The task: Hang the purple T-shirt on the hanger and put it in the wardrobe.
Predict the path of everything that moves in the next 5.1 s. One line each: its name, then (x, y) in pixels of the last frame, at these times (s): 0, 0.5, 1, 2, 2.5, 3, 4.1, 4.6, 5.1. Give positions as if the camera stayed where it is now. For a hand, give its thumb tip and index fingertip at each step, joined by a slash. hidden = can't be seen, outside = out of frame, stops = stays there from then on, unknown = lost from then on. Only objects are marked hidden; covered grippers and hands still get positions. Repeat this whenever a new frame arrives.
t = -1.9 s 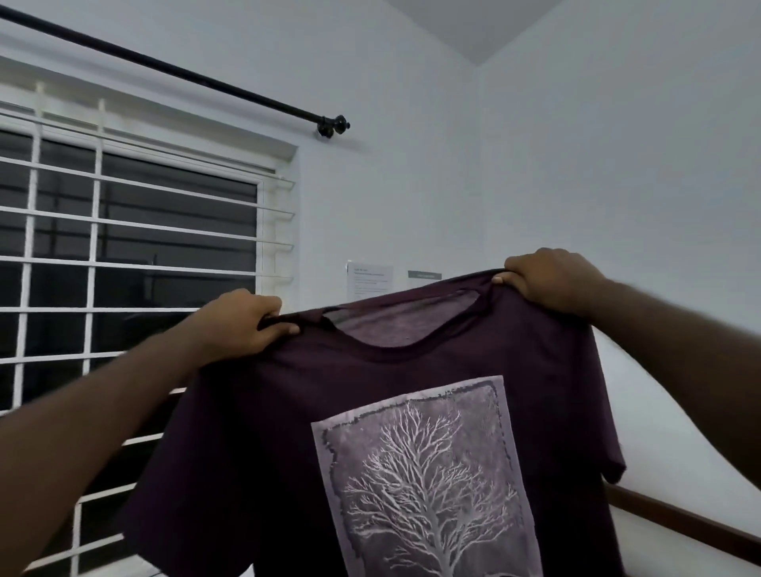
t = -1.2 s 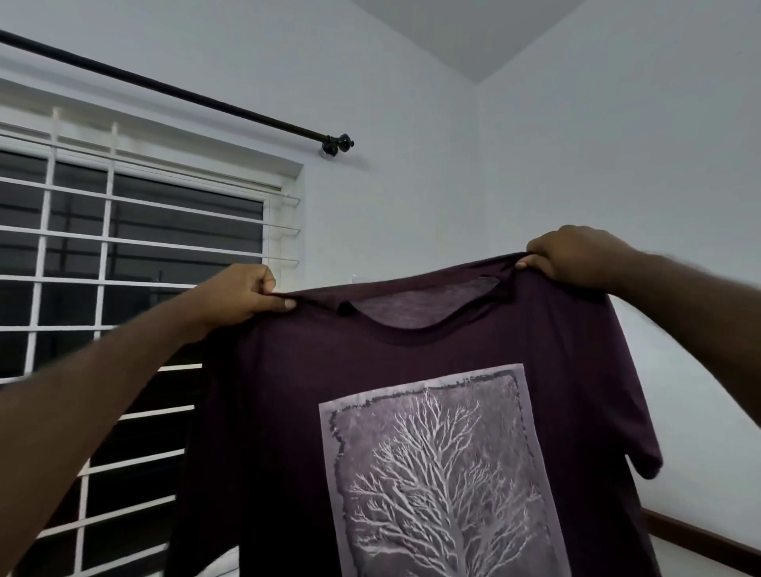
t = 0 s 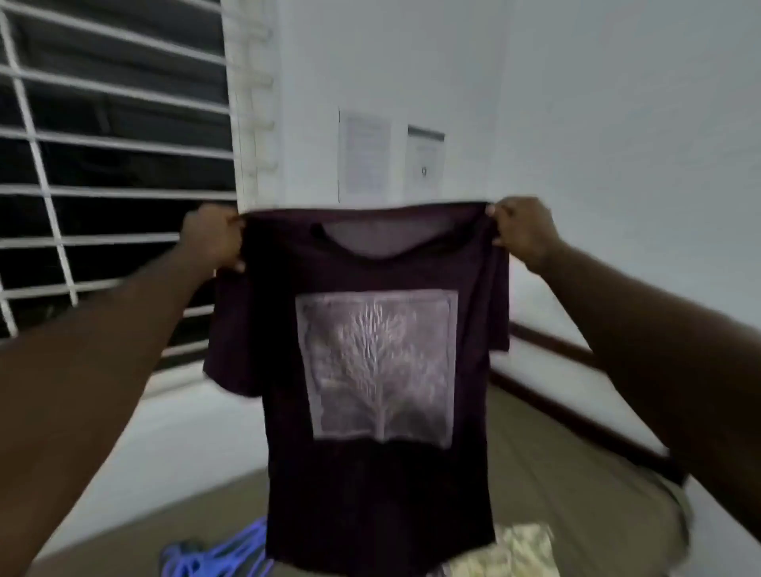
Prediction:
purple T-shirt with tree print: (377, 393) outside outside (454, 473) outside outside outside outside outside
left hand: (242, 223)/(245, 242) outside outside (155, 270)/(189, 276) (163, 226)/(185, 251) (189, 518)/(193, 536) outside outside outside
right hand: (488, 212)/(495, 234) outside outside (613, 249)/(614, 263) (656, 241)/(657, 248) (549, 459)/(553, 463) outside outside outside

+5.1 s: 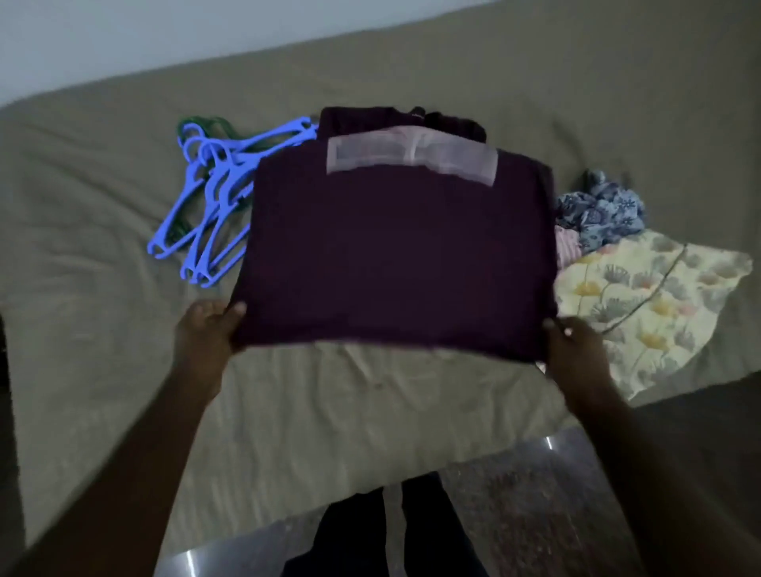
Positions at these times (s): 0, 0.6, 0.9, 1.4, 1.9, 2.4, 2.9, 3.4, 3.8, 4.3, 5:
purple T-shirt with tree print: (398, 232) (393, 269) (399, 274) (399, 274) (399, 274) (399, 274) (399, 274) (399, 274) (399, 274) (397, 280) (398, 282)
blue plastic hanger: (235, 208) (235, 208) (235, 208) (235, 208) (225, 212) (172, 268) (405, 350) (413, 432) (408, 497) (397, 551) (406, 496)
left hand: (237, 296)/(230, 302) (278, 385)/(267, 356) (325, 371)/(320, 331) (248, 279)/(244, 255) (237, 292)/(238, 280) (242, 331)/(240, 338) (403, 440)/(396, 438) (376, 381)/(374, 388) (369, 420)/(374, 413) (374, 399)/(377, 401) (379, 400)/(367, 371)
right hand: (553, 308)/(551, 322) (484, 387)/(490, 374) (362, 361)/(383, 319) (355, 354)/(373, 315) (355, 353)/(371, 314) (351, 355)/(371, 313) (426, 361)/(415, 360) (435, 398)/(432, 386) (441, 466)/(434, 466) (427, 516)/(419, 533) (454, 478)/(442, 480)

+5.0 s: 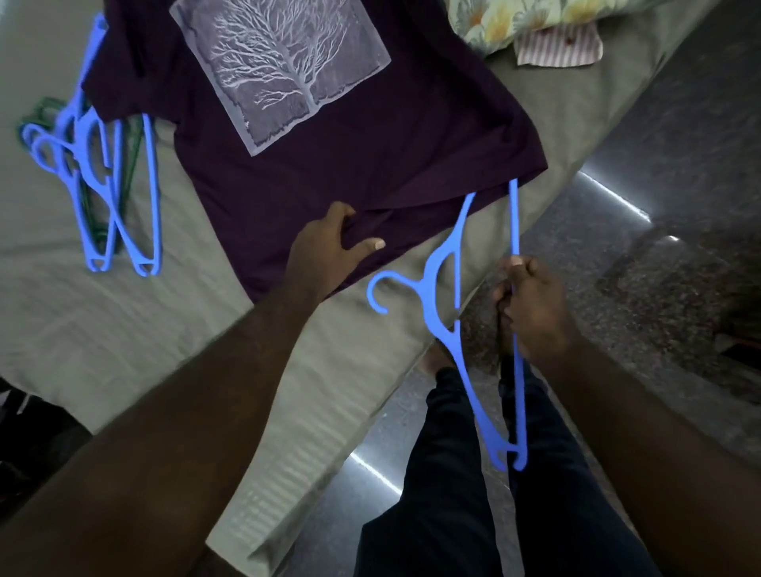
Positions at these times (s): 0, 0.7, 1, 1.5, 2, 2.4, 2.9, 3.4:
purple T-shirt with tree print: (327, 119) (327, 129) (329, 126) (332, 125) (330, 129) (326, 129) (317, 121) outside
blue plastic hanger: (470, 309) (400, 252) (388, 257) (357, 260) (382, 233) (407, 206) hidden hidden
left hand: (378, 239)/(348, 223) (319, 251)/(306, 250) (277, 275)/(275, 262) (277, 299)/(269, 287) (275, 331)/(263, 309) (230, 338)/(226, 323) (246, 349)/(244, 332) outside
right hand: (515, 260)/(500, 269) (458, 237)/(450, 249) (441, 231)/(434, 230) (448, 218)/(447, 213) (541, 149)/(528, 132) (586, 124)/(559, 97) (557, 167)/(529, 175) unknown

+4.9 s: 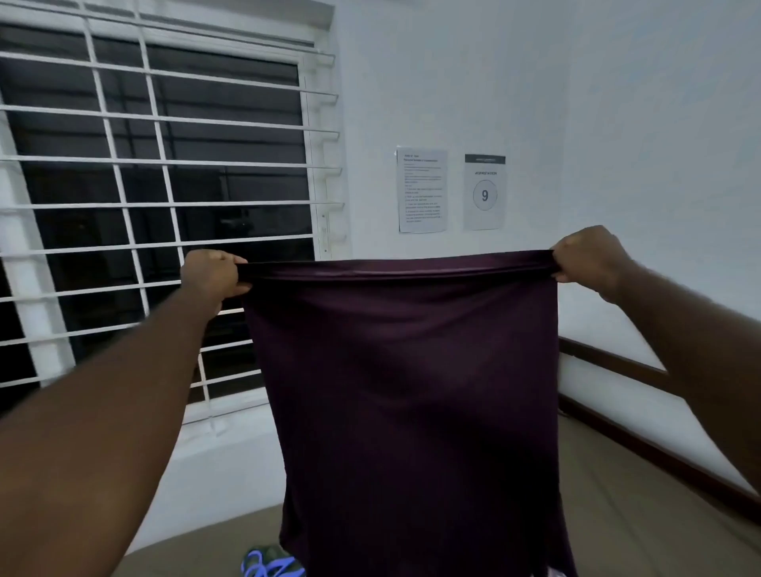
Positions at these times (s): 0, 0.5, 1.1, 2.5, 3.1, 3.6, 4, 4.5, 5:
purple T-shirt with tree print: (416, 422) (392, 454) (405, 434) outside outside outside outside outside (353, 504)
blue plastic hanger: hidden outside (415, 526) outside outside outside (394, 571) (377, 527) (362, 367)
left hand: (230, 275)/(244, 267) (260, 336)/(269, 330) (261, 365)/(263, 377) outside outside outside outside (336, 536)/(330, 540) (309, 384)/(304, 378)
right hand: (550, 257)/(551, 263) (494, 338)/(491, 334) (518, 355)/(517, 365) outside outside outside/(414, 575) outside/(399, 555) (393, 529)/(379, 507) (377, 367)/(368, 332)

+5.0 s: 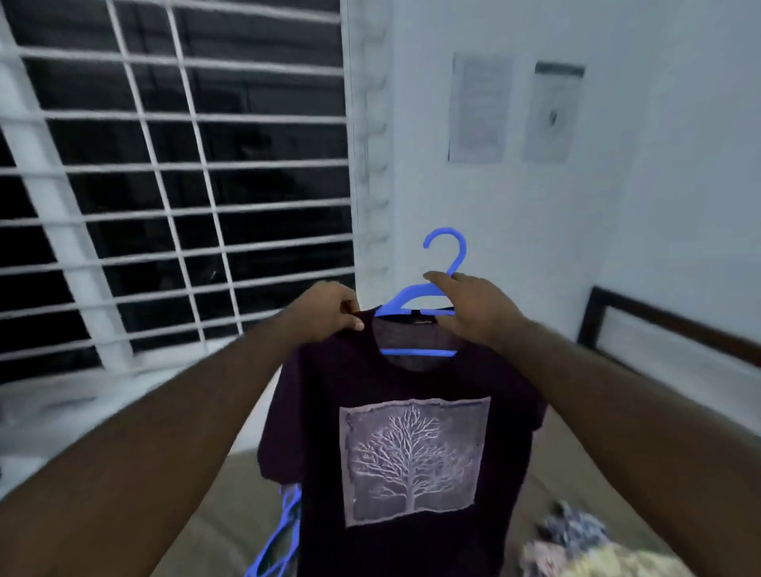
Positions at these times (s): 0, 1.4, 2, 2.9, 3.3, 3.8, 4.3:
purple T-shirt with tree print: (410, 458) (391, 345) (377, 322) (375, 338) (368, 357) (410, 353) (417, 337)
blue plastic hanger: (422, 312) (398, 151) (390, 122) (384, 135) (392, 153) (426, 148) (429, 139)
left hand: (360, 328)/(354, 320) (347, 166)/(336, 171) (332, 125)/(330, 132) (325, 134)/(328, 128) (333, 149)/(337, 137) (367, 151)/(369, 147) (314, 171)/(304, 171)
right hand: (439, 313)/(428, 272) (421, 137)/(414, 59) (508, 143)/(512, 140) (584, 188)/(557, 204) (572, 227)/(578, 219) (514, 168)/(523, 173) (520, 148)/(520, 148)

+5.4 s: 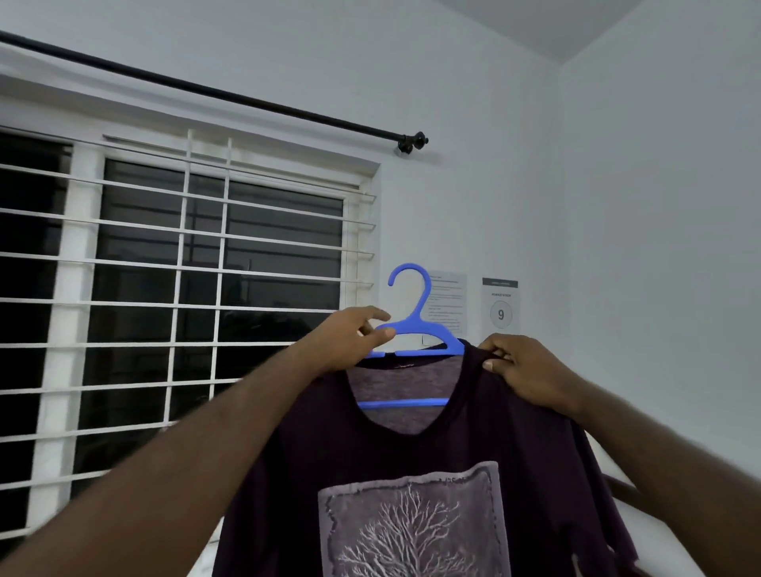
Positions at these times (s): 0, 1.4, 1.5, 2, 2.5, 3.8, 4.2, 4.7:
purple T-shirt with tree print: (410, 494) (439, 505) (433, 508) (407, 508) (430, 523) outside outside outside
blue plastic hanger: (407, 353) (429, 360) (426, 362) (416, 359) (421, 361) outside outside outside
left hand: (392, 330)/(389, 323) (344, 386)/(347, 389) (347, 382)/(350, 385) (343, 363)/(344, 366) (339, 384)/(333, 381) outside unknown
right hand: (487, 364)/(474, 363) (491, 354)/(487, 361) (484, 357)/(481, 365) (504, 386)/(494, 384) (506, 380)/(508, 377) outside outside outside

